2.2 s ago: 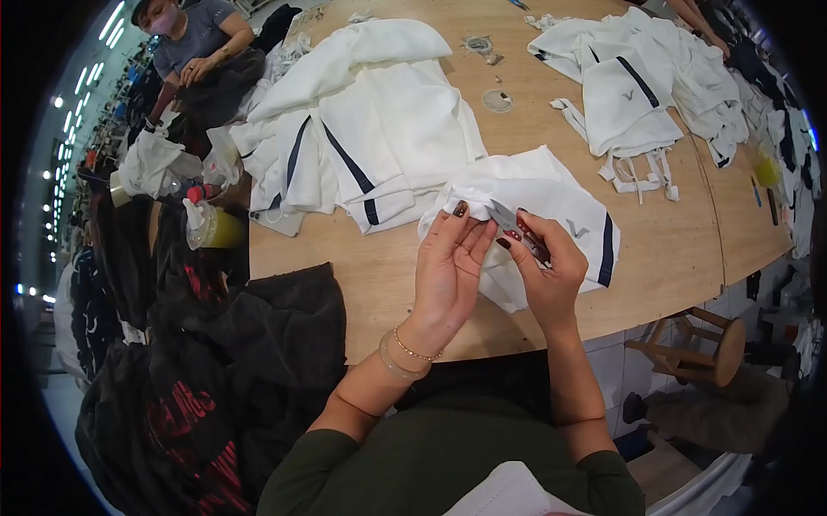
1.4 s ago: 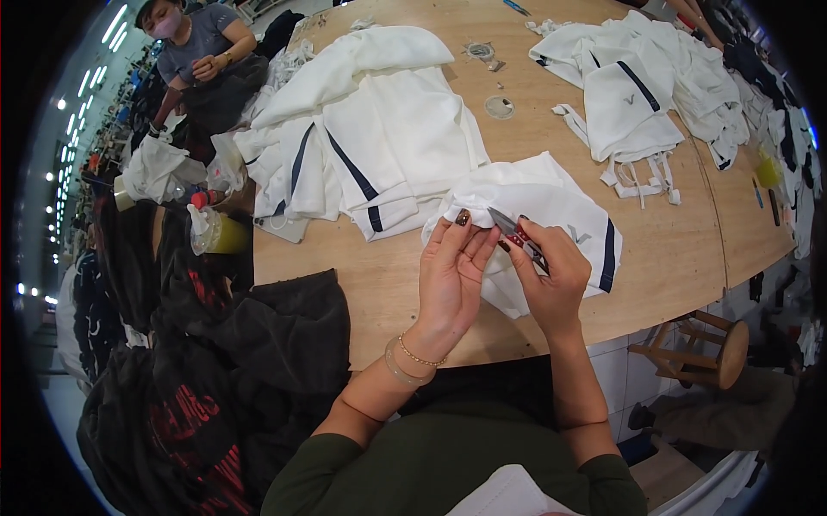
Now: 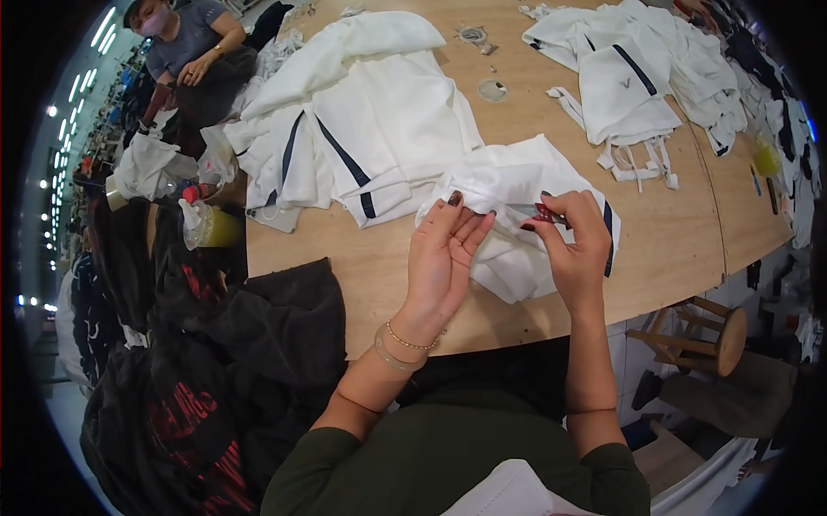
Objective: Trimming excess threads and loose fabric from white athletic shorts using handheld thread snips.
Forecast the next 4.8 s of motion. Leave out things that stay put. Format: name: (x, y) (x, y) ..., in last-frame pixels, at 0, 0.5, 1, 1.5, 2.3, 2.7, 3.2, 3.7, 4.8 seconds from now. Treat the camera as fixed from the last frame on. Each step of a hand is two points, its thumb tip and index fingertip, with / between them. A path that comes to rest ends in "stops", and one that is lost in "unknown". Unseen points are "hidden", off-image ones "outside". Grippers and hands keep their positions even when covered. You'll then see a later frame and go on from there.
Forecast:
red-handled thread snips: (540, 213) (526, 207) (500, 258) (581, 237) (577, 258) (607, 249) (609, 221) (574, 196) (622, 222)
white shorts with navy stripes: (519, 210) (522, 211) (529, 208) (525, 219) (511, 216) (515, 212) (512, 222) (501, 213) (518, 221)
left hand: (449, 200)/(466, 195) (458, 205)/(474, 195) (459, 202)/(476, 195) (441, 208)/(449, 186) (403, 191)/(405, 172) (374, 172)/(384, 166) (322, 197)/(355, 190) (338, 197)/(347, 194) (354, 203)/(371, 197)
right hand: (531, 219)/(546, 207) (521, 218)/(535, 202) (505, 234)/(498, 218) (574, 243)/(577, 228) (583, 258)/(602, 239) (593, 246)/(595, 237) (595, 212)/(586, 211) (558, 195)/(554, 194) (606, 215)/(598, 209)

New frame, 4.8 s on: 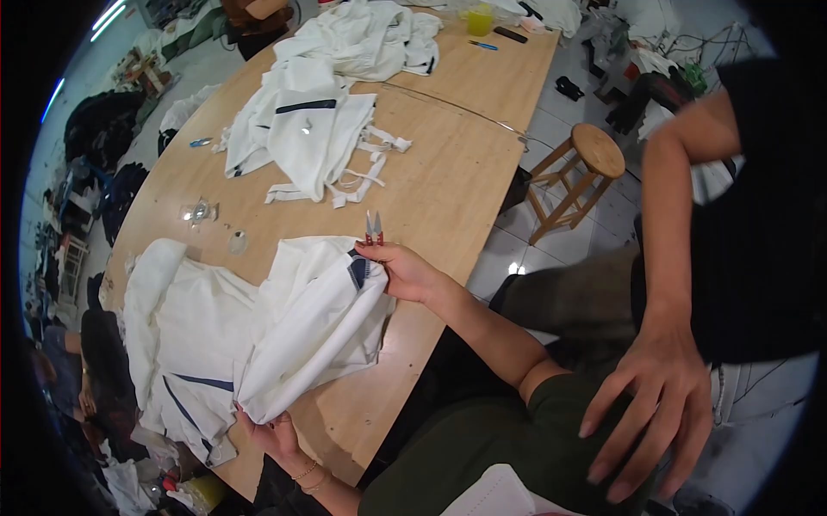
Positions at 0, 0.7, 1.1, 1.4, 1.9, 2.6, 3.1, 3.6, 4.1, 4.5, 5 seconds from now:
red-handled thread snips: (373, 233) (374, 256) (327, 326) (323, 322) (330, 314) (350, 290) (336, 309) (330, 320) (337, 299) (346, 294) (335, 286)
white shorts with navy stripes: (314, 320) (315, 313) (300, 312) (296, 313) (298, 310) (299, 315) stops
left hand: (235, 409)/(237, 397) (280, 352)/(282, 335) (292, 342)/(292, 334) (295, 336)/(300, 326) (305, 339)/(311, 330) (296, 342)/(300, 335) (295, 344)/(300, 334) (300, 343)/(304, 335) stops
right hand: (357, 245)/(349, 249) (369, 261)/(356, 255) (321, 323)/(303, 315) (315, 318)/(306, 311) (318, 322)/(310, 317) (348, 310)/(340, 286) (342, 315)/(336, 297) (338, 328)/(330, 310) (328, 323)/(318, 304) (330, 308)/(322, 303) (332, 299)/(332, 289)

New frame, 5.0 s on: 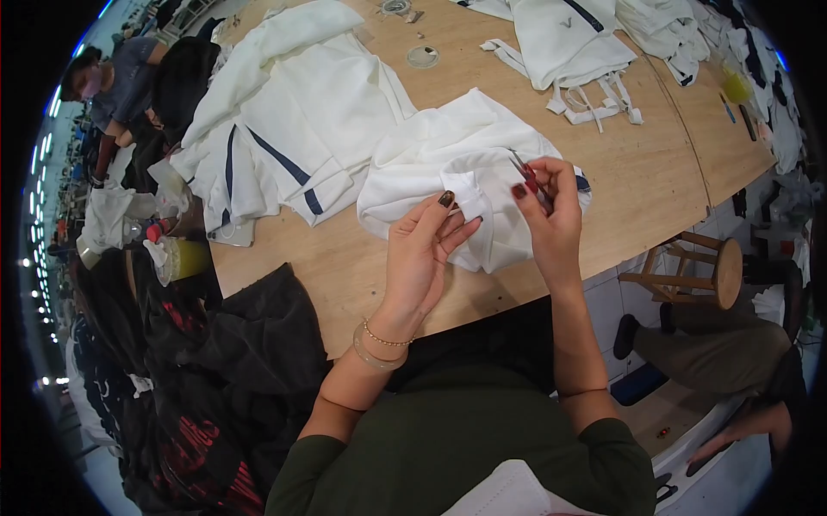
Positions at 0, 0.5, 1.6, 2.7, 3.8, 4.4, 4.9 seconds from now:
red-handled thread snips: (530, 179) (517, 197) (520, 205) (622, 199) (706, 73) (591, 167) (575, 173)
white shorts with navy stripes: (468, 174) (471, 173) (469, 177) (466, 189) (341, 156) (398, 152) (394, 157)
left hand: (443, 199)/(462, 195) (459, 209)/(475, 200) (458, 202)/(474, 202) (392, 239)/(400, 226) (141, 230)/(138, 188) (324, 312)/(314, 319) (343, 324)/(335, 329)
right hand: (515, 187)/(524, 179) (505, 206)/(523, 193) (515, 214)/(524, 195) (613, 182)/(596, 177) (710, 38)/(701, 21) (572, 166)/(568, 151) (562, 182)/(567, 170)

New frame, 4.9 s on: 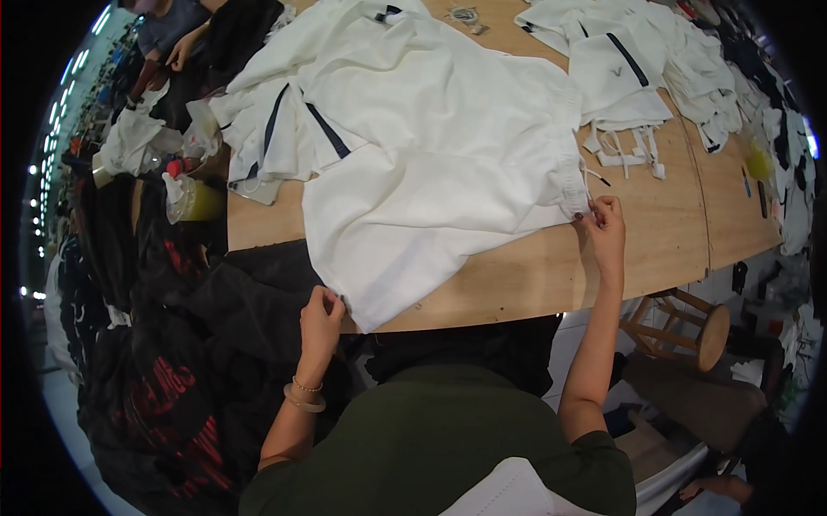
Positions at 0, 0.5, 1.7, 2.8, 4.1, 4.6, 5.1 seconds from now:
red-handled thread snips: (596, 212) (677, 264) (650, 226) (601, 231) (582, 235) (599, 234) (597, 232)
white shorts with navy stripes: (437, 155) (463, 194) (485, 195) (488, 204) stops
left hand: (346, 301)/(336, 304) (272, 296)/(273, 290) (273, 189)/(278, 181) (559, 237)/(562, 218) (549, 209)/(550, 211) (536, 204)/(541, 201) (543, 213)/(549, 208)
right hand: (582, 217)/(590, 208) (663, 249)/(667, 236) (635, 221)/(637, 208) (580, 232)/(584, 224) (581, 244)/(594, 236) (578, 236)/(577, 230) (577, 234)/(577, 230)

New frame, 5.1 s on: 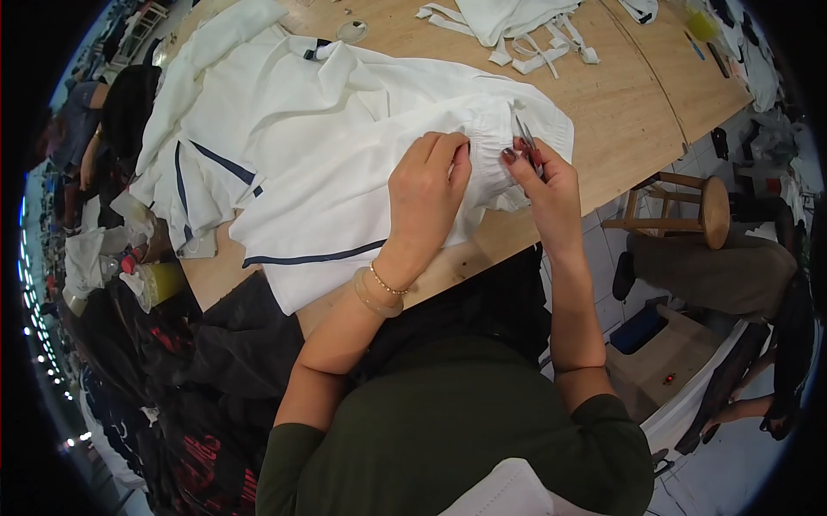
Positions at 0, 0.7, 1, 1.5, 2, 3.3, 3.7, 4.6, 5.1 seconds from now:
red-handled thread snips: (530, 146) (517, 150) (512, 150) (449, 135) (499, 143) (425, 157) (424, 155) (513, 124) (388, 156)
white shorts with navy stripes: (390, 168) (392, 165) (389, 166) (380, 171) (387, 168) (378, 169) (377, 168) (379, 173) (345, 181)
left hand: (457, 150)/(460, 142) (465, 143)/(467, 137) (468, 146)/(464, 136) (395, 180)/(392, 166) (429, 179)/(428, 170) (400, 156)/(401, 157) (398, 154)/(400, 155) (255, 249)/(257, 250) (242, 202)/(245, 190)
right hand: (506, 157)/(505, 152) (515, 162)/(537, 161) (514, 160)/(534, 160) (458, 140)/(448, 132) (510, 137)/(496, 137) (431, 164)/(438, 153) (432, 162)/(437, 152) (500, 134)/(497, 134) (353, 169)/(337, 157)

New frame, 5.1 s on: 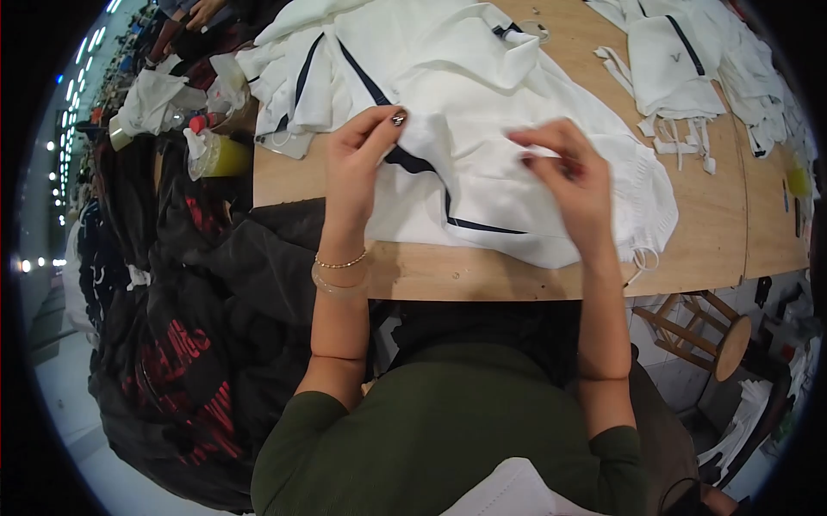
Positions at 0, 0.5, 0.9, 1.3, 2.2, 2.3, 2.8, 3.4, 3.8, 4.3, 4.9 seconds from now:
red-handled thread snips: (563, 165) (714, 159) (709, 199) (661, 231) (541, 217) (561, 217) (590, 214) (571, 192) (570, 190) (575, 195) (585, 202)
white shorts with navy stripes: (504, 161) (548, 155) (550, 157) (546, 164) (547, 145) (544, 145) (543, 144) (544, 143) (547, 141) (550, 142) (556, 144)
left hand: (392, 121)/(399, 112) (443, 182)/(436, 173) (440, 166)/(441, 146) (455, 201)/(456, 181) (495, 190)/(507, 178) (487, 182)/(507, 174) (475, 173)/(516, 177) (489, 175)/(512, 166) (495, 176)/(521, 173) (502, 175)/(526, 170) (506, 183)/(528, 179)
right hand: (527, 157)/(518, 138) (688, 138)/(690, 144) (676, 188)/(680, 185) (644, 238)/(635, 227) (542, 210)/(536, 174) (548, 207)/(544, 184) (554, 217)/(562, 204) (561, 202)/(583, 181) (553, 201)/(578, 180) (562, 198)/(585, 186) (549, 199)/(566, 166)

